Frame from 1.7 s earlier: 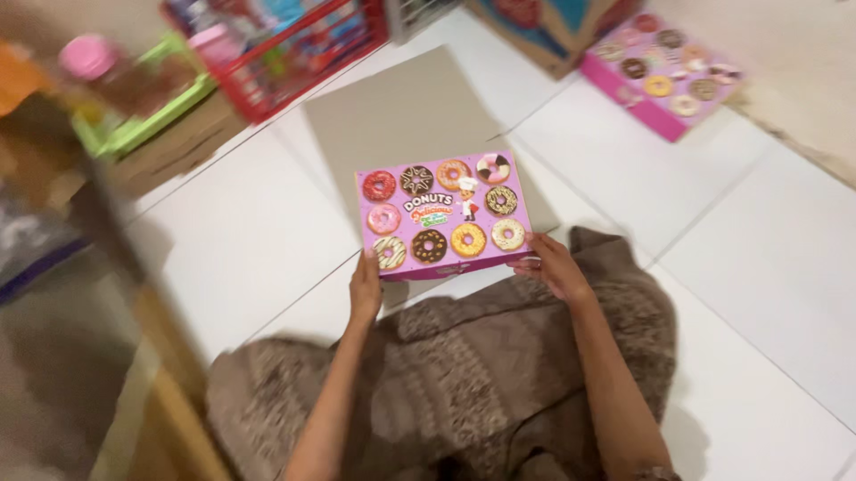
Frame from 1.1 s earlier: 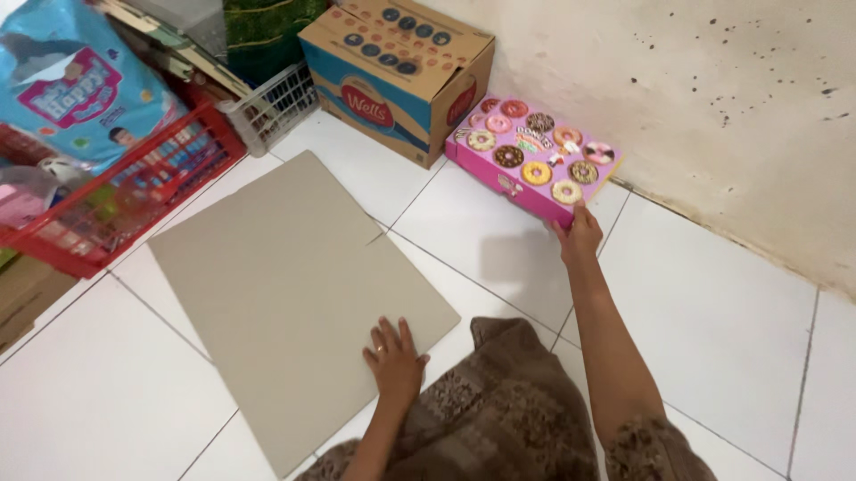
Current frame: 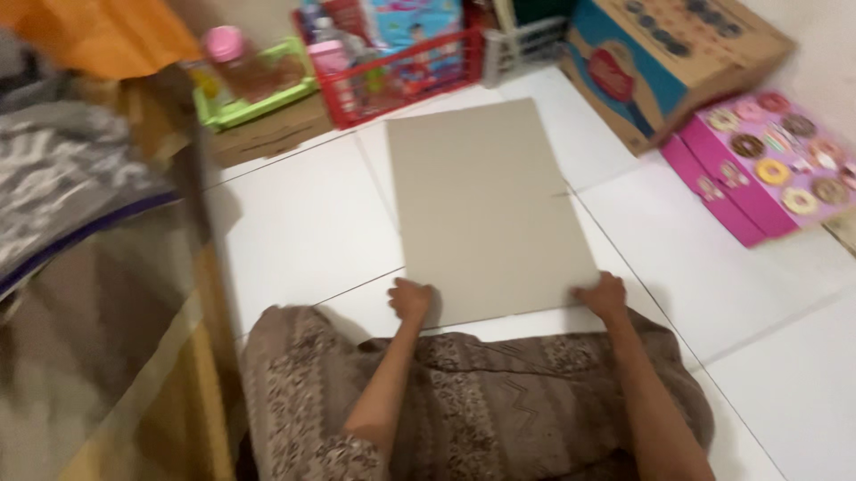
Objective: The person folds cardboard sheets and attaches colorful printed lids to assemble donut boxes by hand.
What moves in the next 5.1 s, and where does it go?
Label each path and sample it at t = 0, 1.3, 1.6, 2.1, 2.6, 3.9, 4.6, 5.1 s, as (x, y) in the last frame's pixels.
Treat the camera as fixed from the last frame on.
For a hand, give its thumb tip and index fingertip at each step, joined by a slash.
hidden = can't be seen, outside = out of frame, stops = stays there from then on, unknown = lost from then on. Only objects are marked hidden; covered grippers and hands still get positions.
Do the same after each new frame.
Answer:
printed donut box cardboard sheet: (484, 211) (446, 223) (441, 199) (431, 199) (450, 209) (496, 200) (511, 180) (516, 173)
stack of plain grey cardboard sheets: (484, 211) (447, 231) (441, 210) (430, 201) (447, 210) (490, 201) (504, 181) (504, 181)
left hand: (428, 288)/(399, 283) (412, 329)/(390, 349) (406, 301)/(388, 321) (393, 284)/(367, 299) (416, 315)/(390, 319) (445, 299)/(421, 293) (481, 302)/(450, 247) (477, 293)/(468, 258)
right hand: (569, 288)/(595, 276) (602, 252)/(605, 229) (598, 227)/(598, 211) (715, 247)/(711, 234) (542, 259)/(561, 255) (594, 261)/(596, 259) (602, 262)/(615, 240) (608, 253)/(620, 239)

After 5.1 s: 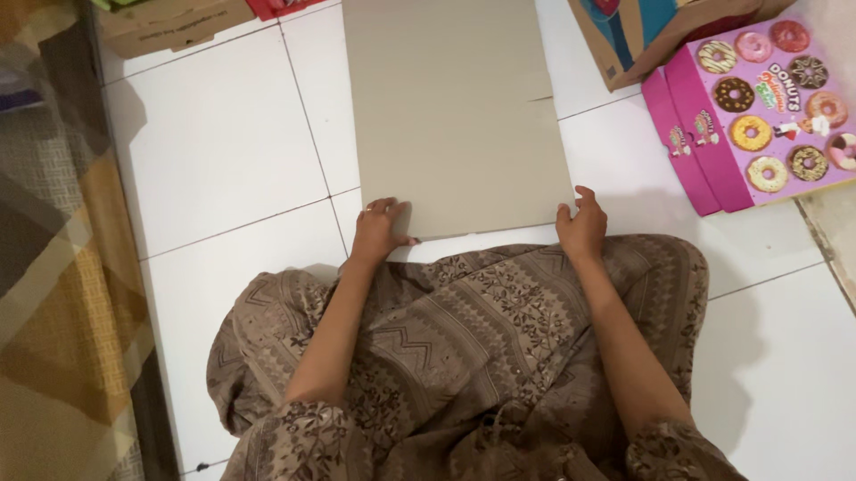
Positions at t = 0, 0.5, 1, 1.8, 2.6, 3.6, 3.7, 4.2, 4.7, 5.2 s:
printed donut box cardboard sheet: (455, 107) (451, 102) (450, 109) (449, 108) (449, 101) (443, 94) (443, 94) (441, 90) (446, 86) (470, 121)
left hand: (412, 245)/(404, 204) (407, 218)/(407, 215) (427, 247)/(428, 209) (428, 244)/(427, 207) (452, 214)/(449, 207) (454, 181)/(445, 181) (453, 178)/(447, 167) (403, 176)/(393, 148) (424, 193)/(421, 184) (514, 185)/(511, 169)
right hand: (563, 205)/(580, 189) (515, 197)/(508, 194) (510, 216)/(508, 198) (475, 231)/(471, 210) (475, 209)/(474, 203) (465, 183)/(482, 176) (458, 177)/(478, 167) (494, 154)/(506, 127) (549, 154)/(563, 150) (538, 149)/(539, 142)

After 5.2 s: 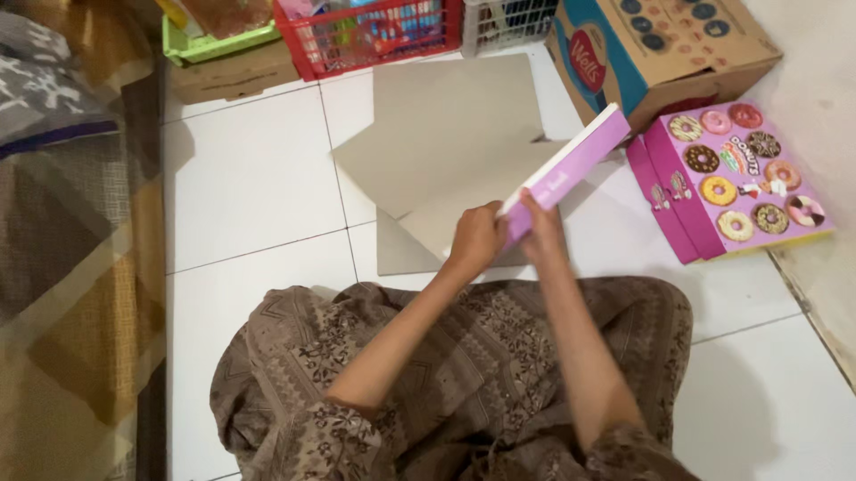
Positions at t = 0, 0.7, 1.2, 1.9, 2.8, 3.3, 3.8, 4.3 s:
printed donut box cardboard sheet: (468, 167) (476, 196) (449, 192) (427, 189) (431, 196) (421, 190) (477, 203) (445, 193)
left hand: (503, 220)/(501, 208) (495, 234)/(487, 207) (484, 234)/(479, 209) (479, 270)/(480, 265) (493, 242)/(490, 219) (464, 210)/(453, 193) (446, 229)/(433, 224) (413, 209)/(413, 224)
right hand: (525, 194)/(526, 190) (571, 213)/(571, 201) (534, 183)/(513, 182) (444, 194)/(464, 173) (453, 145)/(468, 120) (465, 205)/(473, 188) (504, 200)/(511, 186) (475, 189)/(494, 154)

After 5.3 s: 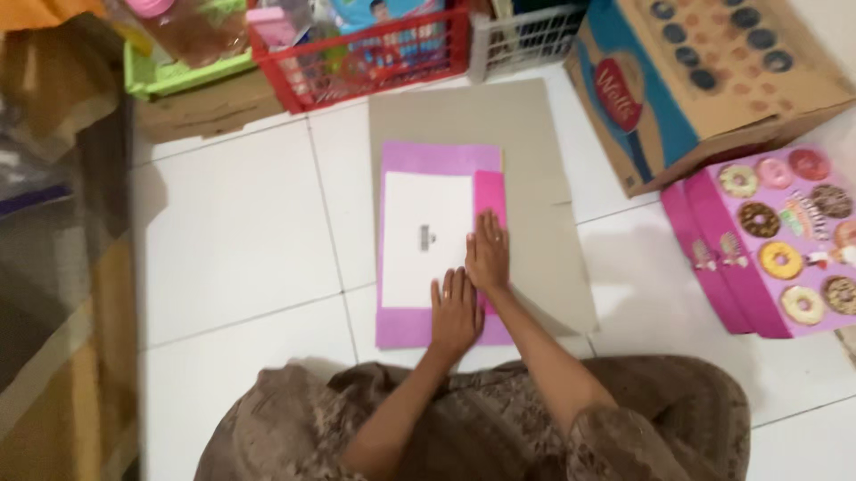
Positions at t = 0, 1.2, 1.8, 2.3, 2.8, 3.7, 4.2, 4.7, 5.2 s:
printed donut box cardboard sheet: (441, 244) (444, 248) (471, 238) (476, 228) (488, 244) (511, 282) (506, 276) (483, 281) (551, 221)
left hand: (477, 303)/(467, 277) (487, 301)/(468, 273) (438, 233)/(442, 214) (416, 264)/(421, 240) (427, 269)/(428, 250) (474, 297)/(454, 262) (484, 304)/(477, 299) (443, 284)/(423, 275) (432, 185)/(422, 139)
right hand: (470, 237)/(483, 215) (495, 268)/(512, 248) (480, 309)/(488, 263) (538, 214)/(578, 166) (504, 264)/(549, 213) (516, 302)/(537, 298) (511, 304)/(509, 296) (575, 304)/(566, 296) (612, 275)/(606, 258)

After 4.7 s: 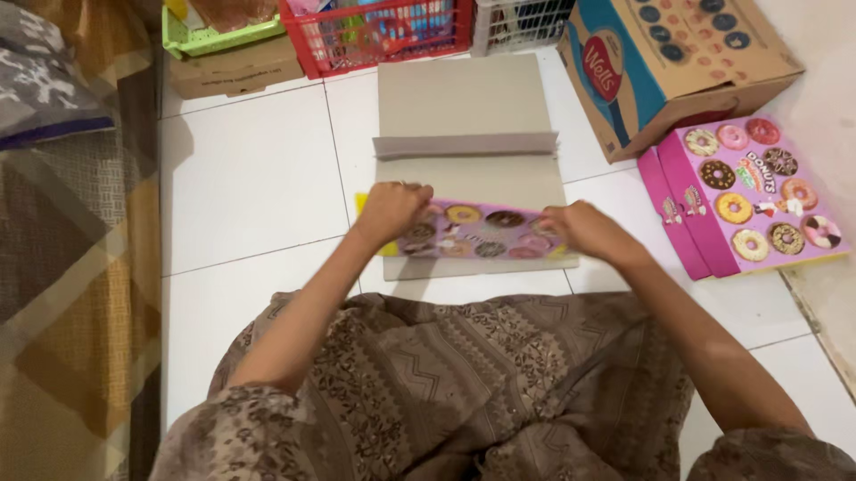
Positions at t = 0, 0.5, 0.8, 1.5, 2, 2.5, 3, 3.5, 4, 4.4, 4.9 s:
printed donut box cardboard sheet: (468, 207) (526, 148) (556, 162) (508, 222) (459, 227) (453, 231) (453, 235) (448, 230) (466, 229) (521, 237) (423, 205)
left hand: (434, 210)/(417, 203) (429, 102)/(423, 54) (481, 166)/(457, 122) (508, 243)/(506, 217) (453, 224)/(457, 213) (465, 241)/(447, 215) (464, 235)/(447, 212) (458, 202)/(442, 179) (454, 276)/(428, 261) (445, 229)/(459, 229) (307, 253)/(357, 233)
right hand: (545, 225)/(539, 222) (574, 190)/(571, 181) (617, 183)/(601, 159) (594, 230)/(597, 199) (466, 233)/(484, 195) (475, 229)/(483, 205) (458, 147)/(477, 122) (470, 254)/(496, 228) (515, 261)/(534, 252) (577, 246)/(555, 246) (472, 249)/(471, 256)

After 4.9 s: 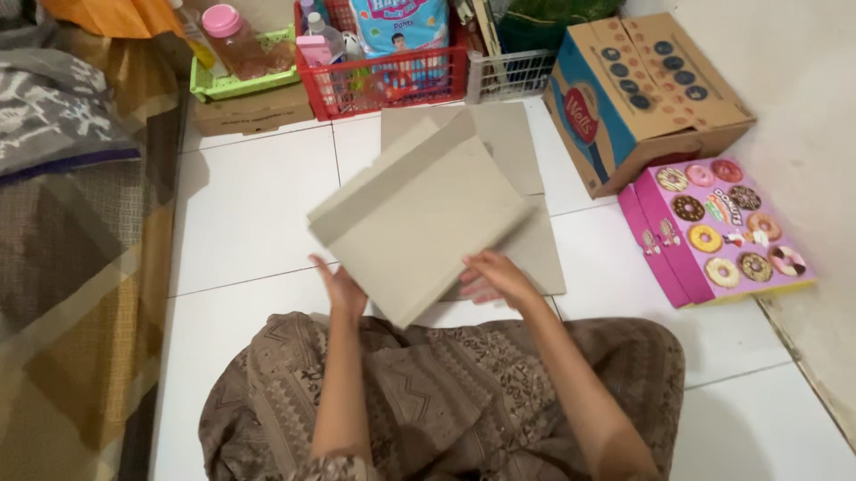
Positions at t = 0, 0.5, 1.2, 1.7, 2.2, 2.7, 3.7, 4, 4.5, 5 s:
printed donut box cardboard sheet: (421, 216) (458, 201) (450, 189) (460, 177) (458, 175) (458, 175) (455, 185) (454, 177) stops
left hand: (314, 261)/(361, 244) (394, 236)/(374, 214) (379, 279)/(374, 285) (398, 264)/(380, 255) (404, 271)/(405, 262) (412, 279)/(411, 265) (391, 237)/(375, 234) (383, 229)/(370, 221) (419, 224)/(394, 200) (435, 218)/(405, 199)
right hand: (466, 256)/(466, 264) (544, 274)/(548, 269) (535, 271)/(538, 271) (529, 263)/(542, 265) (515, 264)/(525, 254) (498, 270)/(509, 262) (532, 227)/(551, 227) (526, 226)/(541, 230) (502, 222)/(519, 196) (494, 209)/(506, 185)

